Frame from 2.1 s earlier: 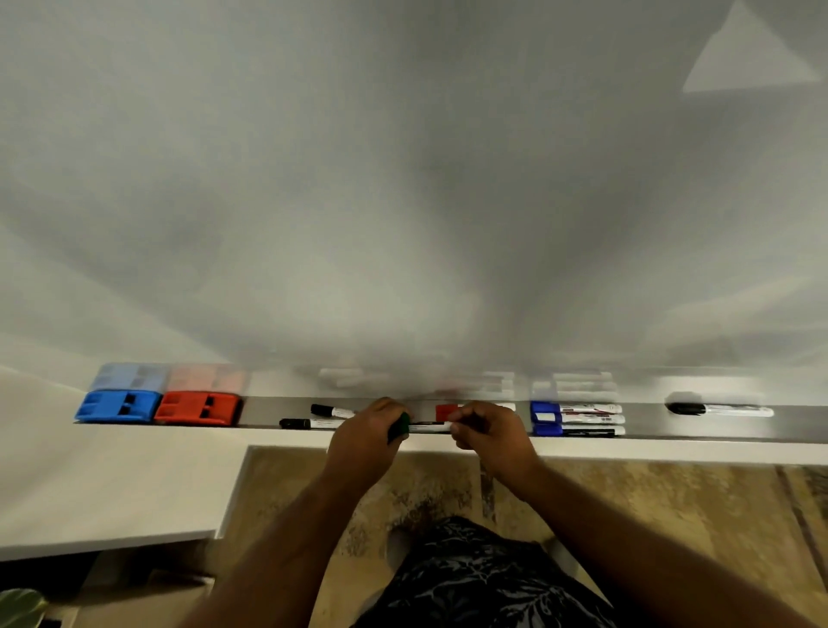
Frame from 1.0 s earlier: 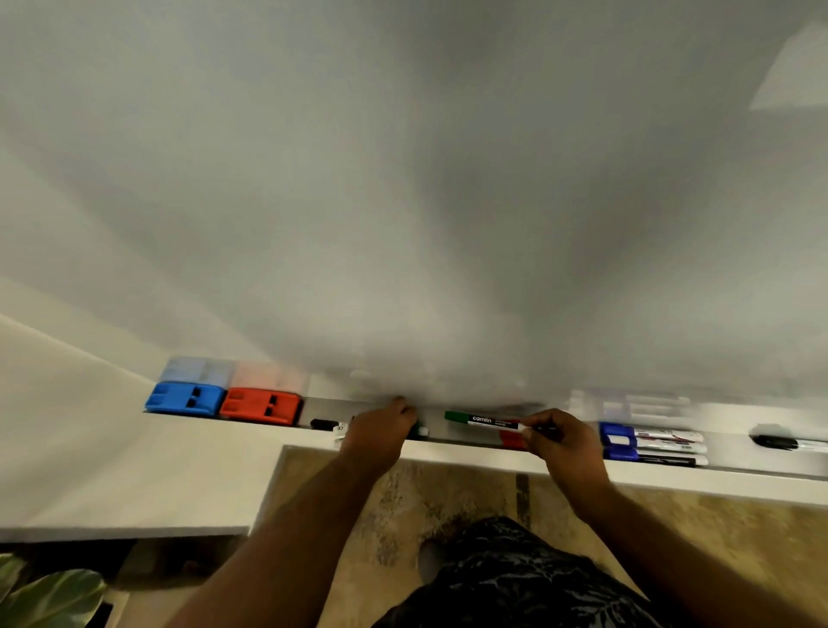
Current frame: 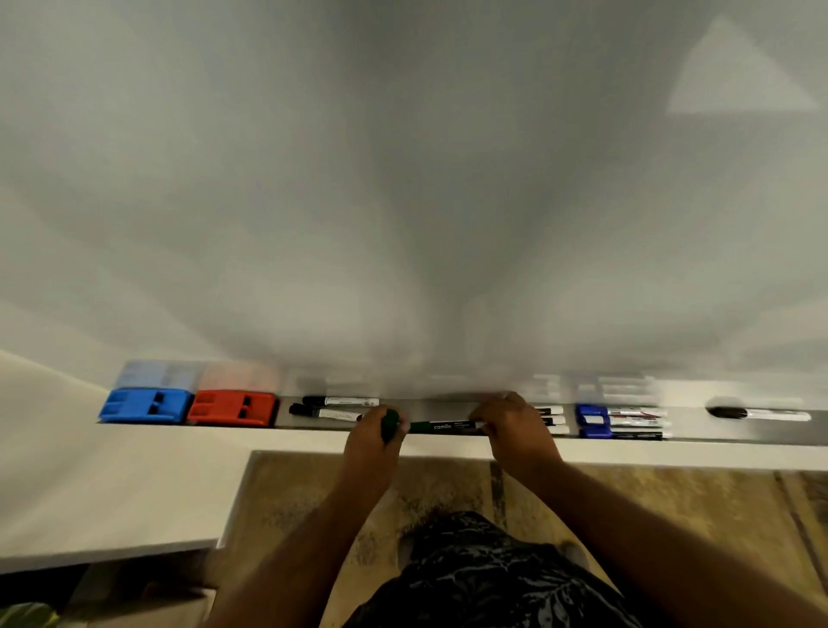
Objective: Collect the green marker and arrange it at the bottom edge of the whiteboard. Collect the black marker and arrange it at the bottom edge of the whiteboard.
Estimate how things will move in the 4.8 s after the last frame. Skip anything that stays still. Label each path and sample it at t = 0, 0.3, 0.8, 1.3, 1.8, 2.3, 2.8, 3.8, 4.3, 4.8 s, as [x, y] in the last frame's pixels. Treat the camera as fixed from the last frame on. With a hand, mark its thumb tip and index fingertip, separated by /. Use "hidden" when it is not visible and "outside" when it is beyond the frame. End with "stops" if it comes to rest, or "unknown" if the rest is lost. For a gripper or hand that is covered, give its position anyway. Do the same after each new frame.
green marker with white barrel: [388, 429] [391, 453] [426, 435] [462, 413] [443, 417] stops
green marker with white barrel: hidden hidden hidden [390, 468] [391, 476] [424, 426] [439, 406] [428, 405] [448, 406] [448, 406]
black-capped white marker: [325, 413] [325, 413] [325, 413] [325, 413] [325, 413] [325, 413] [325, 413] [299, 409] [298, 419] [282, 418]
left hand: [403, 423]/[403, 422] [402, 418]/[401, 424] [408, 396]/[420, 416] [400, 432]/[401, 427] [391, 429]/[400, 432] [408, 414]/[408, 408] [407, 417]/[400, 394] [323, 434]/[353, 412] [334, 426]/[345, 418] [290, 406]/[299, 409]
right hand: [489, 424]/[471, 419] [495, 427]/[468, 421] [445, 453]/[439, 449] [491, 423]/[487, 411] [489, 425]/[467, 410] [454, 438]/[452, 430] [474, 411]/[469, 402] [445, 414]/[432, 408] [383, 412]/[372, 408] [386, 418]/[380, 416]

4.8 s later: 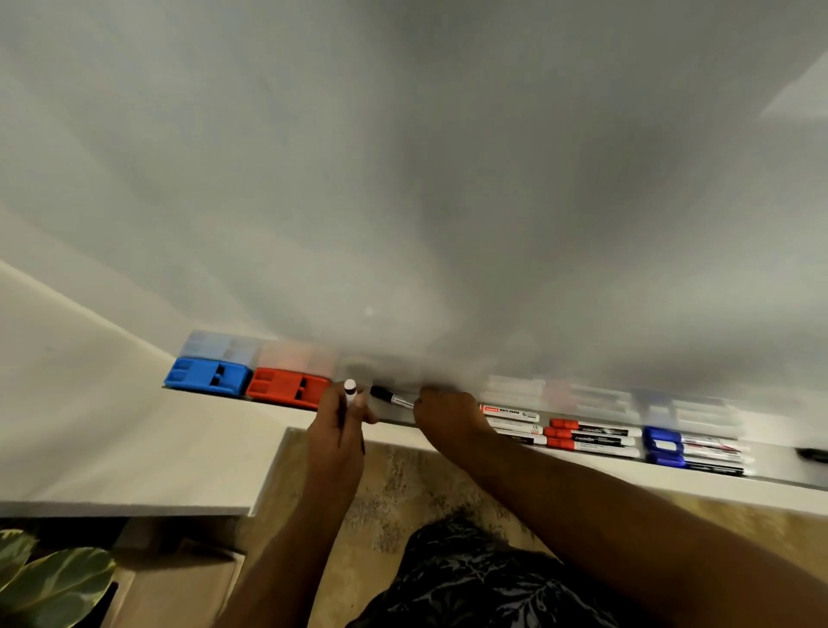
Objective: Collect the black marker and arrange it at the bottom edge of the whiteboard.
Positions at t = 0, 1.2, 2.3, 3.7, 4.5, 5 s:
black-capped white marker: [352, 408] [757, 465] outside outside outside outside
black-capped white marker: [400, 400] [762, 484] outside outside stops
black-capped white marker: [815, 456] outside outside outside outside outside
left hand: [358, 396]/[366, 400] [789, 473]/[785, 484] outside outside outside outside/[824, 461]
right hand: [443, 417]/[436, 414] outside outside outside outside outside

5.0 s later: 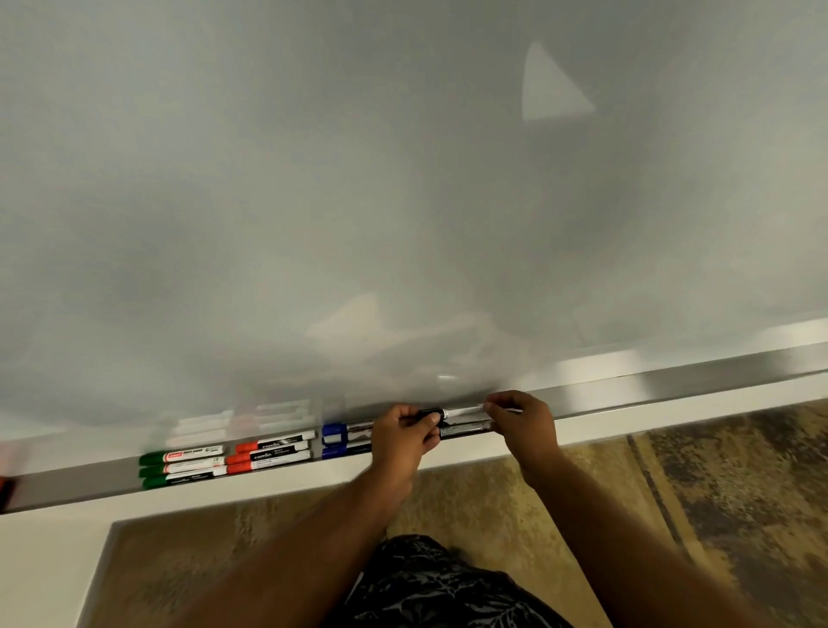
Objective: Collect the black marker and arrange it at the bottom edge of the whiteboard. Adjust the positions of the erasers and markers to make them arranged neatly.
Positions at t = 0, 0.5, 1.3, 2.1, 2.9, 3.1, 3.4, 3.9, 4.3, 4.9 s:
black-capped white marker: [463, 420] [463, 420] [457, 420] [438, 420] [451, 420] stops
black-capped white marker: [463, 430] [463, 430] [459, 430] [440, 431] [450, 430] stops
black-capped white marker: [458, 412] [459, 408] [455, 410] [436, 410] [450, 410] stops
left hand: [434, 418]/[427, 415] [433, 411]/[428, 406] [451, 454]/[422, 411] [427, 445]/[400, 406] [144, 500]/[144, 482] [148, 500]/[159, 472] [209, 487]/[219, 442] [224, 498]/[232, 445] [227, 499]/[231, 439] [38, 500]/[33, 471]
right hand: [489, 406]/[488, 403] [494, 406]/[494, 400] [491, 413]/[492, 419] [442, 408]/[437, 411] [230, 473]/[226, 464] [255, 468]/[270, 441] [278, 462]/[298, 437] [271, 467]/[281, 437] [275, 466]/[283, 439] [81, 479]/[79, 455]

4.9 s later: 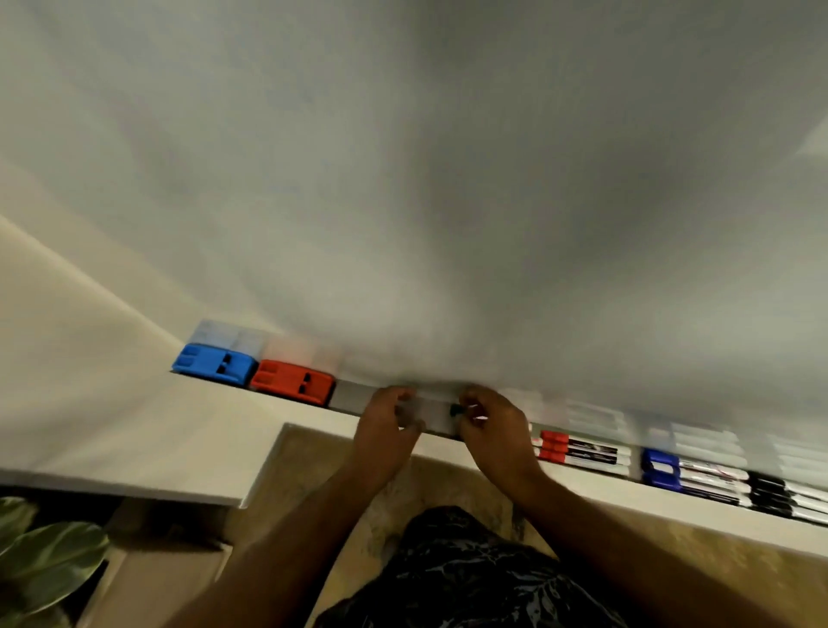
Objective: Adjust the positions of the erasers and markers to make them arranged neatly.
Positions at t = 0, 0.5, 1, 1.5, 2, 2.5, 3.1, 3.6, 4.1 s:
green marker with white barrel: [476, 414] [476, 414] [476, 414] [476, 414] [476, 414] [476, 414] [507, 422] stops
red eraser: [292, 382] [292, 382] [303, 382] [370, 402] [402, 407] stops
left hand: [414, 422]/[408, 393] [292, 401]/[269, 381] [285, 393]/[272, 378] [335, 401]/[330, 386] [369, 414]/[371, 394] [461, 453]/[456, 408] [493, 454]/[479, 409] [486, 452]/[467, 403] [358, 393]/[353, 371]
right hand: [457, 419]/[453, 395] [334, 423]/[348, 395] [309, 421]/[314, 390] [378, 449]/[381, 412] [409, 443]/[419, 414] [495, 450]/[514, 420] [519, 446]/[520, 425] [520, 452]/[529, 426] [383, 416]/[374, 394]

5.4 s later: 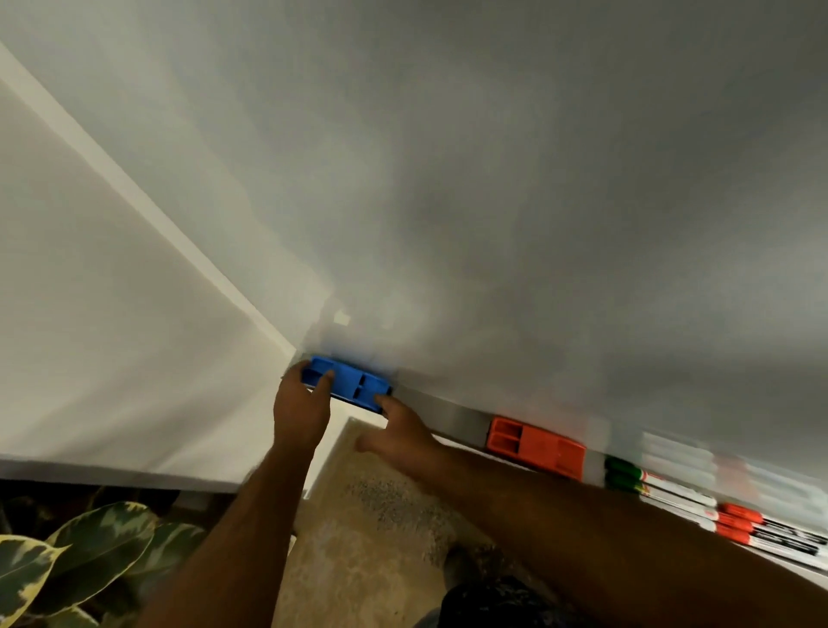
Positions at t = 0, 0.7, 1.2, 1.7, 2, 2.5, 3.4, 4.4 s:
bunch of red markers: [772, 535] [772, 535] [772, 535] [773, 536] [768, 529] [779, 534] [805, 546] outside
blue eraser: [347, 382] [436, 413] stops
left hand: [329, 376]/[314, 366] [416, 424]/[396, 395] [603, 504]/[612, 475] [792, 601]/[776, 537] outside/[791, 546] outside/[794, 531] outside/[788, 525] outside
right hand: [356, 444]/[383, 396] [449, 469]/[471, 422] [655, 543]/[650, 518] outside outside outside outside outside

